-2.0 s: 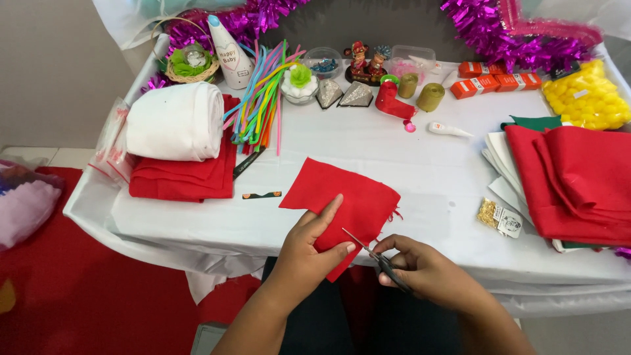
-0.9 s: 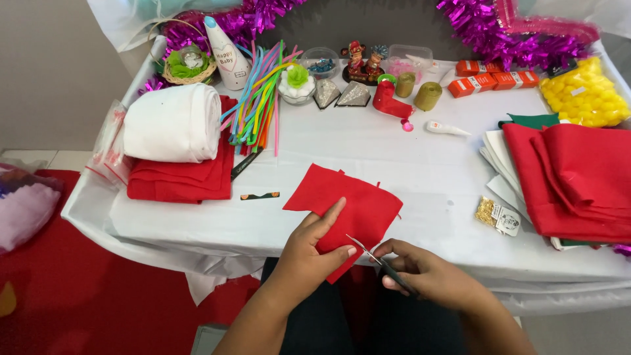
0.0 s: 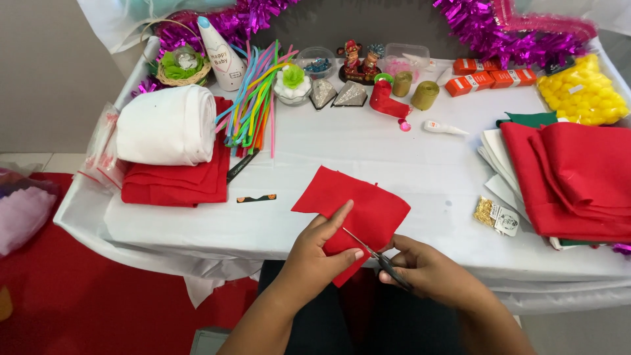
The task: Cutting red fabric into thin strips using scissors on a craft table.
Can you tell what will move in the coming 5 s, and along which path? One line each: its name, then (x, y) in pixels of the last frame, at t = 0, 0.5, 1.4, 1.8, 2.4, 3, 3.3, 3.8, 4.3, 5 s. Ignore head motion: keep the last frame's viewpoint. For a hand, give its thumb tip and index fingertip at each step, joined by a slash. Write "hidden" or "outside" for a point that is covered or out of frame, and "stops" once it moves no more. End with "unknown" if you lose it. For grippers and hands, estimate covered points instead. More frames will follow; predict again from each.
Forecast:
black-handled scissors: (380, 259) (381, 258) (383, 260) (387, 264) (396, 270) (400, 272) (444, 219) (458, 212) (455, 211) (394, 265)
large red felt piece: (355, 206) (363, 208) (363, 211) (371, 222) (376, 238) (367, 234) (270, 154) (262, 162) stops
small red felt piece: hidden hidden hidden hidden (339, 274) (330, 270) (276, 201) (320, 225) (356, 214) (353, 214)
left hand: (361, 250)/(351, 200) (366, 256)/(355, 198) (365, 259)/(353, 199) (353, 270)/(365, 214) (338, 281)/(371, 227) (332, 278)/(362, 224) (281, 194)/(267, 147) (317, 214)/(327, 204) (360, 222)/(355, 189) (363, 220)/(357, 193)
right hand: (379, 274)/(367, 255) (382, 272)/(371, 257) (384, 273)/(369, 253) (390, 274)/(383, 263) (392, 280)/(393, 270) (399, 286)/(388, 266) (437, 222)/(435, 210) (451, 217)/(446, 203) (449, 215)/(445, 202) (386, 271)/(378, 247)

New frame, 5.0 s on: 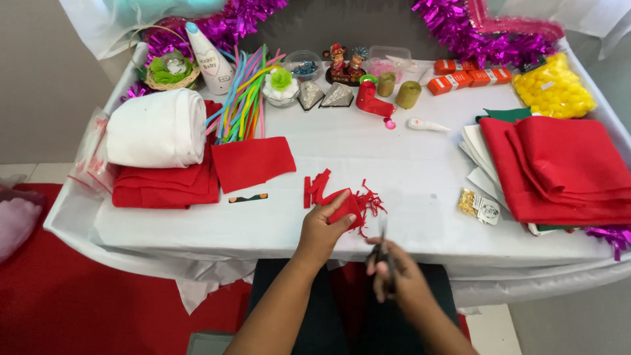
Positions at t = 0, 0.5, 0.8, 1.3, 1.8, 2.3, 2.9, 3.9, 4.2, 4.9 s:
black-handled scissors: (385, 258) (377, 263) (374, 261) (378, 260) (374, 256) (371, 253) stops
left hand: (352, 215)/(347, 190) (357, 223)/(333, 178) (358, 222)/(311, 171) (358, 226)/(360, 197) stops
right hand: (377, 263)/(369, 241) (367, 268)/(369, 248) (364, 267)/(364, 247) (369, 268)/(367, 249) (365, 267)/(371, 252) (364, 257)/(368, 248) stops

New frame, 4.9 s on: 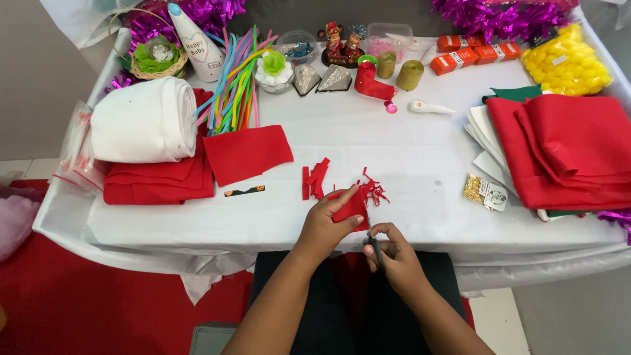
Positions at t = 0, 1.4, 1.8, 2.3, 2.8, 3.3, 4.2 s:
black-handled scissors: (373, 243) (380, 245) (378, 246) (377, 246) (376, 247) (364, 253) (365, 248)
small red felt piece: (349, 210) (348, 202) (348, 203) (350, 210) (342, 201) (335, 206) (338, 210)
left hand: (360, 218)/(359, 185) (353, 215)/(346, 176) (348, 209)/(345, 176) (345, 202)/(353, 186) (345, 202)/(348, 194) (344, 218)/(336, 191) (346, 223)/(337, 191)
right hand: (365, 247)/(368, 238) (372, 252)/(376, 244) (371, 254)/(375, 244) (371, 259)/(374, 244) (368, 258)/(372, 244) (359, 264)/(361, 244) (362, 259)/(361, 242)

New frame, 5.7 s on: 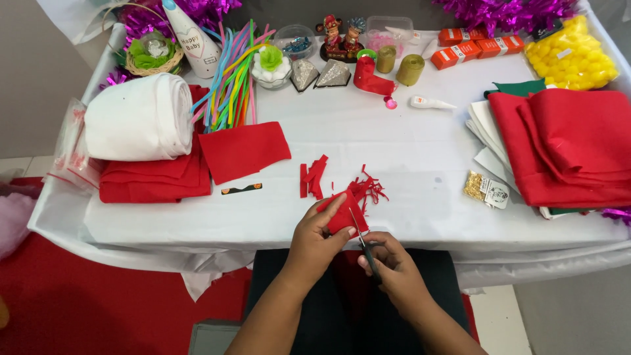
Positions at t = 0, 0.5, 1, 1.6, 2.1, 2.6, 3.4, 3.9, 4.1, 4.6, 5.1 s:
black-handled scissors: (364, 246) (365, 246) (367, 246) (366, 246) (368, 244) (367, 239) (391, 228) (375, 243) (363, 249) stops
small red felt piece: (342, 215) (344, 215) (350, 222) (349, 222) (351, 224) (351, 222) (330, 207) (330, 204) (329, 204) (338, 209) (338, 208)
left hand: (353, 229)/(344, 194) (349, 226)/(345, 195) (349, 227)/(347, 198) (348, 228)/(347, 198) (351, 231)/(351, 200) (353, 227)/(354, 197) (333, 211)/(340, 190) (333, 209)/(335, 197) (333, 214)/(334, 190) (341, 219)/(344, 190) (343, 222)/(341, 187)
right hand: (361, 257)/(360, 240) (361, 257)/(361, 241) (363, 258)/(363, 240) (361, 258)/(364, 243) (362, 254)/(365, 241) (360, 246)/(364, 236) (384, 236)/(384, 223) (368, 257)/(372, 236) (359, 264)/(360, 242) stops

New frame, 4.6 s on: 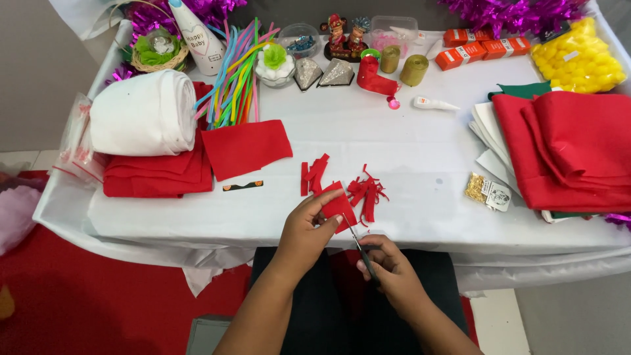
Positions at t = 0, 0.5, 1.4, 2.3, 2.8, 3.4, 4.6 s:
black-handled scissors: (361, 250) (361, 250) (362, 250) (364, 250) (363, 250) (364, 251) (367, 226)
small red felt piece: (337, 207) (338, 207) (343, 212) (349, 220) (348, 221) (348, 225) (352, 206)
left hand: (340, 217)/(344, 189) (342, 220)/(341, 186) (348, 229)/(347, 192) (355, 237)/(357, 198) (352, 231)/(353, 194) (342, 226)/(351, 197) (349, 203)/(350, 178)
right hand: (358, 262)/(357, 243) (358, 261)/(357, 244) (358, 261)/(358, 245) (358, 259)/(358, 244) (358, 259)/(357, 246) (356, 260)/(358, 248) (359, 231)/(361, 226)

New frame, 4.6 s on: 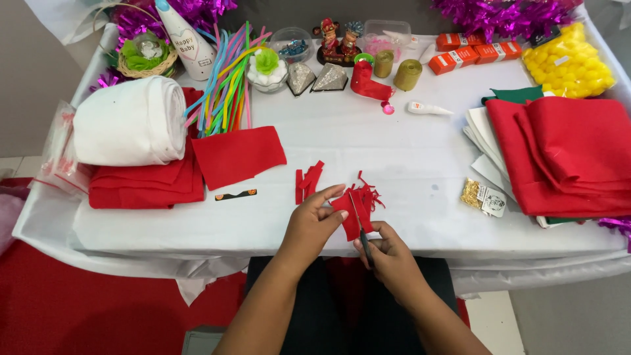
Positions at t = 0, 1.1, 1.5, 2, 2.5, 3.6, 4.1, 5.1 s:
black-handled scissors: (363, 235) (403, 246) (355, 261) (359, 258) (361, 256) (363, 257) stops
small red felt piece: (348, 216) (326, 206) (335, 211) (336, 211) (340, 214) (347, 220) (346, 225) (353, 232)
left hand: (344, 213)/(345, 187) (326, 218)/(327, 199) (336, 226)/(336, 200) (340, 231)/(335, 199) (345, 233)/(339, 200) (351, 243)/(345, 203) (343, 233)/(341, 204) (350, 243)/(347, 207)
right hand: (355, 240)/(357, 235) (391, 266)/(391, 237) (354, 284)/(353, 260) (354, 274)/(354, 255) (356, 272)/(355, 253) (356, 271)/(354, 253) (357, 273)/(354, 255) (358, 273)/(358, 259)

